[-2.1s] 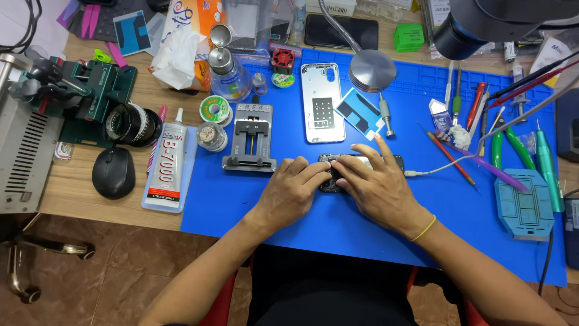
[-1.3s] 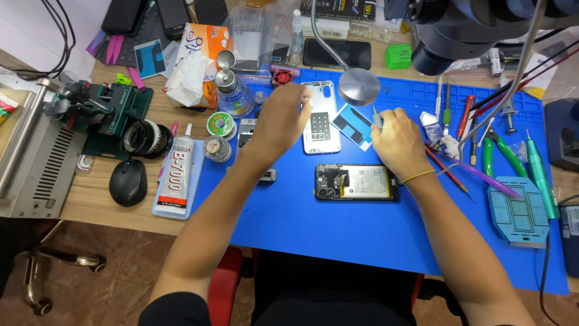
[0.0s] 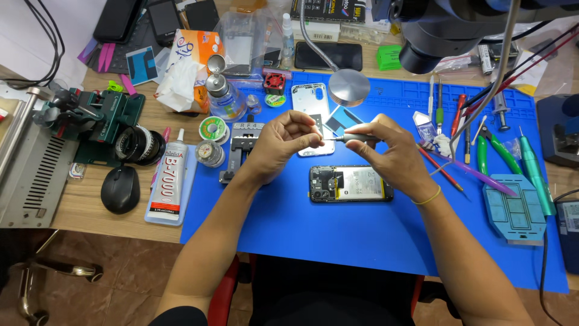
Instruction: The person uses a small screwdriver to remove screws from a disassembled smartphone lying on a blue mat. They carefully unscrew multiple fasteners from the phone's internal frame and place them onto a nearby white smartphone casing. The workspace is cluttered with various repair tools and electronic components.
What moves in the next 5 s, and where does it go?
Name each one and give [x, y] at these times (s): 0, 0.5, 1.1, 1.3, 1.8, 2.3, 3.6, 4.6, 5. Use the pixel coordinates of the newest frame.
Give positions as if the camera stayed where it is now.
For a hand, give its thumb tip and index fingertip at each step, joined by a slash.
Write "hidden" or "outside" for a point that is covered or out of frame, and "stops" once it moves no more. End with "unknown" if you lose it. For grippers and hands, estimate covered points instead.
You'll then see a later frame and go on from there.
small gray precision screwdriver: [359, 138] [357, 141] [364, 144] [354, 142] [340, 152] [339, 155] [344, 157] [341, 159] [340, 161]
left hand: [318, 139]/[315, 123] [323, 145]/[318, 129] [334, 161]/[332, 145] [337, 167]/[337, 152] [328, 166]/[335, 159] [309, 141]/[318, 136] [312, 86]/[312, 87] [314, 146]/[311, 137] [324, 158]/[328, 147]
right hand: [346, 143]/[347, 131] [349, 146]/[349, 133] [358, 152]/[360, 138] [352, 152]/[374, 117] [343, 156]/[347, 135] [344, 158]/[348, 138] [350, 162]/[356, 149] [339, 166]/[347, 153] [341, 165]/[350, 148]

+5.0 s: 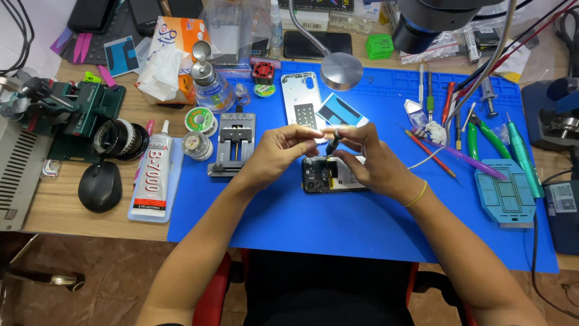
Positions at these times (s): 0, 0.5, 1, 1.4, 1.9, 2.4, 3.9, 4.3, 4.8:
small gray precision screwdriver: [333, 144] [334, 145] [331, 147] [336, 142] [356, 133] [353, 137] [339, 170] stops
left hand: [316, 143]/[320, 132] [311, 138]/[314, 126] [316, 147]/[319, 131] [314, 140]/[317, 127] [314, 139]/[319, 129] [316, 141]/[319, 128] [327, 170]/[313, 174] [307, 95]/[309, 95] [314, 80]/[310, 81]
right hand: [334, 151]/[342, 132] [335, 153]/[347, 138] [331, 154]/[340, 138] [331, 149]/[347, 134] [347, 143]/[386, 120] [347, 147]/[384, 132] [339, 184]/[347, 170] stops

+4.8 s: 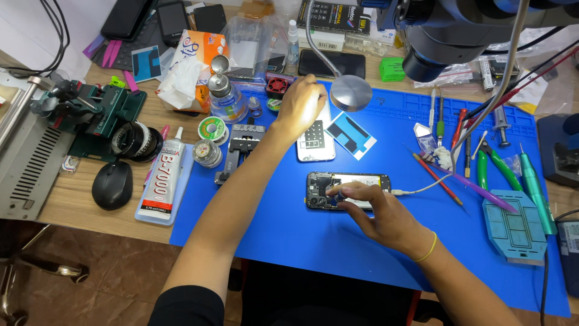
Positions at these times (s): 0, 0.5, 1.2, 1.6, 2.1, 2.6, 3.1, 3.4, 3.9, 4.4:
small gray precision screwdriver: [338, 195] [339, 194] [337, 198] [340, 193] [335, 194] [334, 194] [337, 192] [365, 176] [361, 179] [352, 173]
left hand: [324, 99]/[321, 99] [324, 107]/[320, 106] [323, 177]/[327, 167] [324, 178]/[329, 169] [316, 171]/[326, 163] [318, 169]/[324, 163] [318, 171]/[325, 162] [322, 176]/[331, 167] [325, 178]/[333, 167] [326, 174]/[325, 175]
right hand: [340, 204]/[344, 191] [341, 203]/[348, 189] [333, 208]/[344, 195] [338, 204]/[352, 192] [329, 206]/[342, 189] [328, 204]/[342, 188] [335, 203]/[346, 181] [360, 183]/[398, 169] [353, 186]/[389, 176] [349, 181]/[370, 162]

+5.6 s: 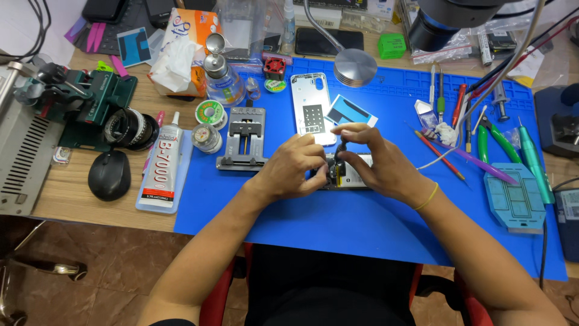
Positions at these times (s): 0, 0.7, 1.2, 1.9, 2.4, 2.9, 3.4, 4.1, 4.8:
small gray precision screwdriver: [341, 150] [343, 152] [350, 152] [345, 153] [343, 152] [341, 152] [373, 144] [370, 146] [345, 156]
left hand: [329, 166]/[313, 173] [320, 105]/[319, 104] [320, 97]/[315, 100] [325, 164]/[331, 156] [324, 164]/[331, 157] [326, 164]/[332, 157] [326, 152]/[330, 139] [329, 151]/[329, 136] [316, 128]/[318, 123]
right hand: [338, 154]/[345, 137] [345, 158]/[348, 144] [346, 157]/[355, 144] [341, 161]/[355, 150] [339, 159]/[354, 145] [339, 160]/[352, 143] [366, 152]/[407, 134] [362, 153]/[404, 139] [343, 164]/[354, 143]

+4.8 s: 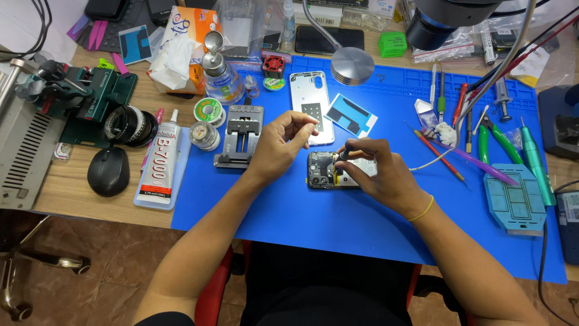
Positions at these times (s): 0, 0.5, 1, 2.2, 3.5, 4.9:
small gray precision screwdriver: [343, 155] [337, 162] [342, 162] [339, 164] [346, 158] [382, 131]
left hand: [314, 127]/[316, 122] [310, 125]/[314, 121] [296, 111]/[298, 109] [302, 101]/[304, 97] [313, 103]/[317, 100] [342, 128]/[348, 119]
right hand: [341, 163]/[352, 142] [335, 169]/[339, 152] [346, 169]/[352, 157] [339, 170]/[349, 158] [343, 167]/[357, 155] [378, 138]/[420, 131]

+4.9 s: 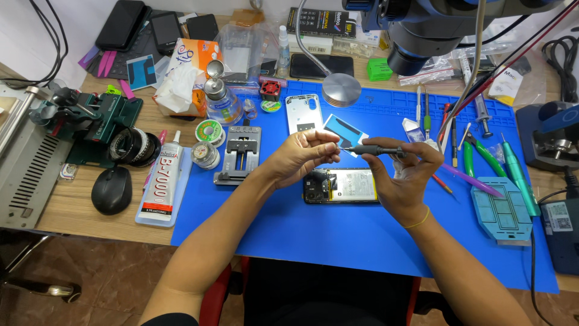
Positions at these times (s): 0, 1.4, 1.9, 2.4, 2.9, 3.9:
small gray precision screwdriver: [369, 149] [325, 161] [309, 161] [314, 161] [309, 156] [311, 161]
left hand: [334, 147]/[339, 138] [296, 160]/[303, 169] [295, 165]/[299, 169] [298, 165]/[300, 174] stops
right hand: [366, 155]/[403, 149] [328, 161]/[328, 158] [314, 157]/[311, 147] [317, 159]/[317, 146] [307, 157]/[320, 152] [312, 164]/[317, 159]

